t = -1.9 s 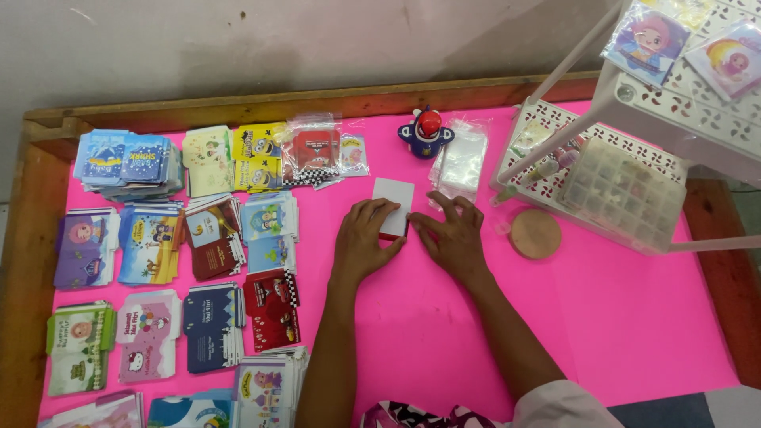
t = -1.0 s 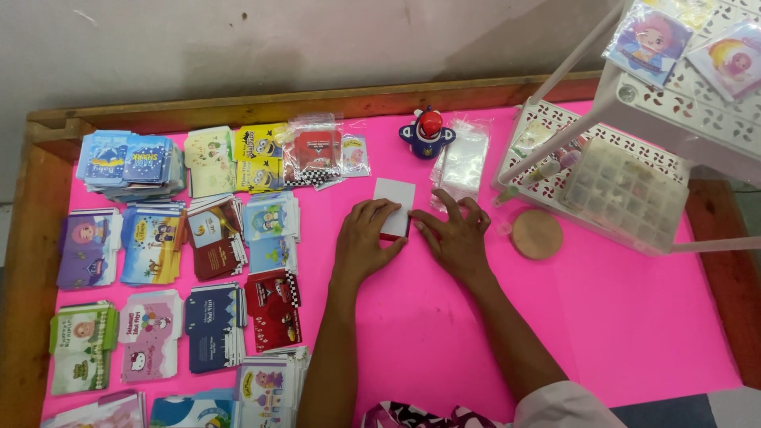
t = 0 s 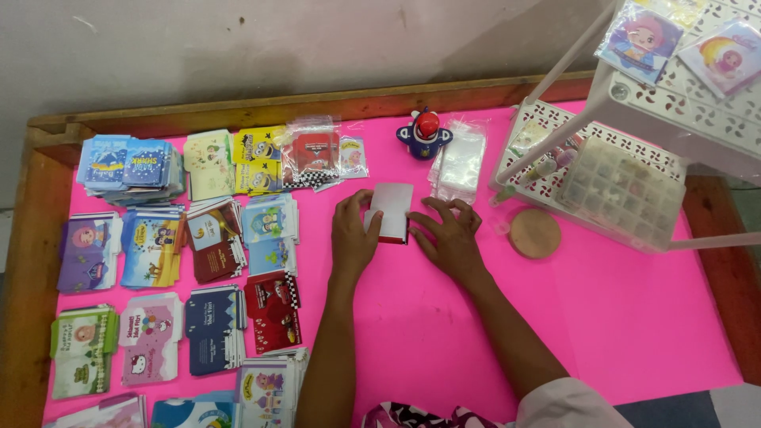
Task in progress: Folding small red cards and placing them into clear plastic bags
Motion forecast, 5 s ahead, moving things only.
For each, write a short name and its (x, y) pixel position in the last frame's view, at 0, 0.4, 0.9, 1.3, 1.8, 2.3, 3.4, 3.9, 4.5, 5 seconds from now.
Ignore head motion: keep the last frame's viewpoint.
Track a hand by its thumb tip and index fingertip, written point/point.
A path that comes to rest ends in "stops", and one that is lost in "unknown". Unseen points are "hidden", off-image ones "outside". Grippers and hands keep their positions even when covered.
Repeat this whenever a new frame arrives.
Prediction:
small red card with checkered edge: (390, 213) (391, 232) (390, 235) stops
left hand: (378, 215)/(369, 194) (374, 226)/(386, 223) (364, 229)/(384, 218) (385, 222)/(386, 217) (386, 223)/(385, 219) (379, 221)/(378, 208) (381, 219)/(377, 206) (382, 218)/(377, 206) (381, 218)/(376, 206) (387, 215)/(381, 210)
right hand: (414, 228)/(412, 216) (417, 229)/(426, 206) (421, 231)/(413, 223) (424, 231)/(413, 224) (423, 233)/(408, 226) (417, 235)/(406, 227) (403, 241)/(412, 236) (404, 238)/(409, 238) (399, 240)/(400, 229) (403, 243)/(406, 225)

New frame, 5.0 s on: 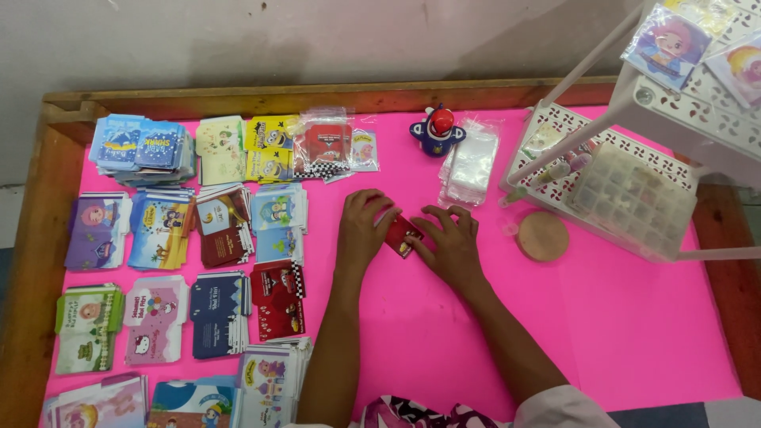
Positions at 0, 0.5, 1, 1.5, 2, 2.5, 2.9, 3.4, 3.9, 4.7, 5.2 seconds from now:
small red card with checkered edge: (402, 234) (402, 232) (391, 232) (393, 233) (387, 227) (384, 201) (393, 190) (397, 190) (395, 191) (399, 207) (387, 226)
left hand: (397, 210)/(391, 204) (396, 213)/(392, 208) (389, 207)/(386, 208) (390, 207)/(389, 207) (379, 201)/(379, 203) (377, 192)/(352, 170) (396, 204)/(389, 207) (396, 208)/(387, 194) (408, 213)/(394, 196) (397, 206)/(390, 207) (395, 209)/(392, 206)
right hand: (412, 238)/(416, 220) (409, 228)/(415, 221) (398, 218)/(400, 214) (398, 215)/(401, 218) (399, 217)/(404, 223) (406, 209)/(407, 210) (416, 201)/(412, 202) (408, 203)/(407, 204) (402, 207)/(409, 203) (414, 201)/(412, 200) (397, 215)/(396, 214)

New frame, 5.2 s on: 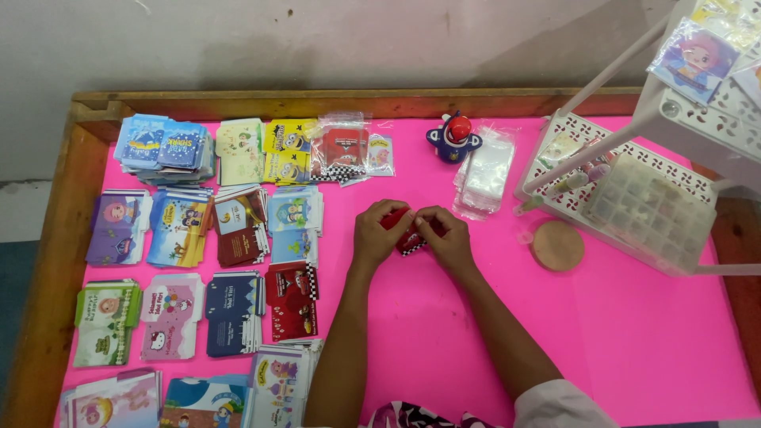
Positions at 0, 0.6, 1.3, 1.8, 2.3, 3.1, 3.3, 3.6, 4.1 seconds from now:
small red card with checkered edge: (403, 231) (396, 229) (413, 196) (415, 194) (401, 204) stops
left hand: (412, 214)/(409, 211) (395, 204)/(394, 206) (418, 221)/(408, 218) (407, 207)/(408, 204) (401, 205)/(396, 201) stops
right hand: (413, 220)/(412, 219) (412, 222)/(418, 231) (430, 206)/(430, 213) (424, 212)/(426, 208) (463, 200)/(465, 191) (472, 211)/(472, 189) (471, 203)/(472, 197) (470, 205)/(480, 211) (466, 212)/(467, 212)

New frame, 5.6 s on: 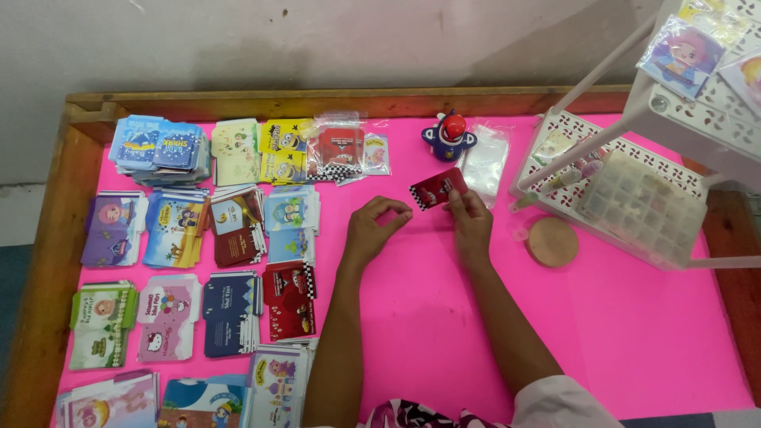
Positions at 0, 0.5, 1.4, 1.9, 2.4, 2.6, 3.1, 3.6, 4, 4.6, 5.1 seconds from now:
small red card with checkered edge: (438, 189) (451, 182) (443, 190) (436, 189) (432, 199) (434, 201) (435, 208) (436, 212) (431, 208) (427, 212) (413, 213)
clear plastic bag: (422, 204) (424, 198) (418, 211) (414, 208) (410, 210) (409, 210) (411, 212) (411, 221) stops
left hand: (411, 218)/(410, 210) (406, 212)/(404, 212) (404, 207)/(398, 205) (400, 205)/(397, 205) (396, 201)/(394, 200) (398, 203)/(394, 201) (400, 206)/(398, 204) (404, 215)/(405, 213) (409, 218)/(404, 213) (406, 220)/(399, 210) (409, 216)/(403, 205)
right hand: (454, 195)/(450, 198) (464, 190)/(462, 194) (451, 199)/(456, 192) (444, 198)/(451, 187) (440, 205)/(444, 192) (442, 204)/(444, 192) (445, 207)/(442, 195) (446, 211)/(443, 198) (440, 209)/(437, 197) (431, 213)/(434, 204) (435, 204)/(436, 195)

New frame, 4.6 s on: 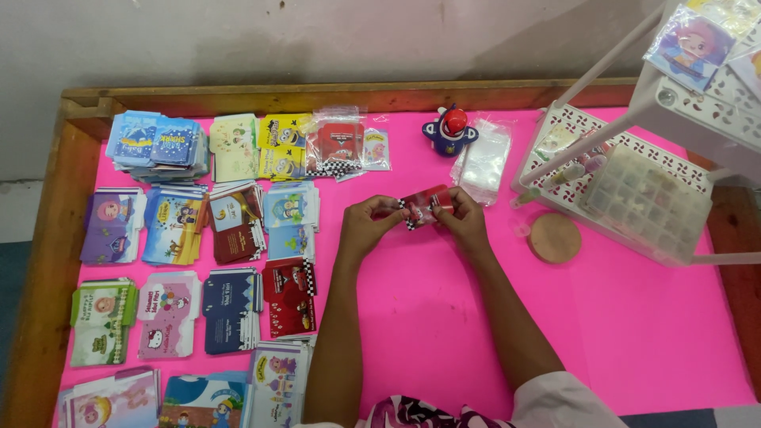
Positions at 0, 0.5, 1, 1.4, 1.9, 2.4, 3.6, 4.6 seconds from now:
small red card with checkered edge: (427, 207) (413, 208) (417, 212) (411, 215) (405, 226) (398, 230) (404, 226) (415, 206)
clear plastic bag: (411, 214) (406, 214) (410, 219) (404, 226) (403, 228) (398, 230) (404, 226) (415, 207)
right hand: (432, 209)/(434, 199) (436, 199)/(436, 190) (437, 198)/(440, 189) (439, 197)/(432, 196) (433, 201)/(422, 208) (413, 219)/(413, 210) (415, 214)/(418, 203) (427, 202)/(430, 198)

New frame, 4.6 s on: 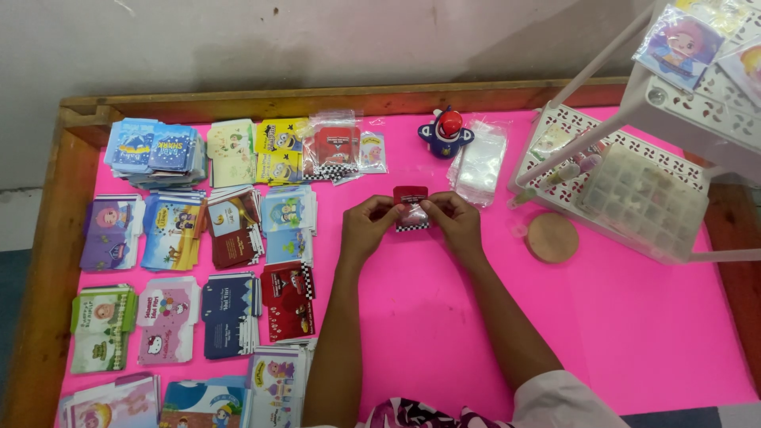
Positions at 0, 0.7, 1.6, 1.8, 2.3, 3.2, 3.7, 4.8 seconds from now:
small red card with checkered edge: (411, 208) (415, 194) (415, 194) (405, 210) (398, 226) (399, 201) (410, 194) (398, 207)
clear plastic bag: (411, 209) (415, 192) (415, 187) (405, 203) (397, 218) (399, 197) (410, 187) (397, 200)
left hand: (404, 207)/(400, 206) (404, 208)/(399, 209) (402, 206)/(399, 206) (408, 209)/(401, 199) (410, 214)/(405, 212) (407, 203)/(394, 191) (392, 202)/(393, 201) (380, 192)/(381, 197)
right hand: (424, 204)/(427, 200) (425, 201)/(429, 198) (426, 201)/(427, 199) (418, 212)/(419, 210) (409, 223)/(410, 221) (415, 210)/(414, 208) (421, 205)/(422, 204) (410, 216)/(412, 214)

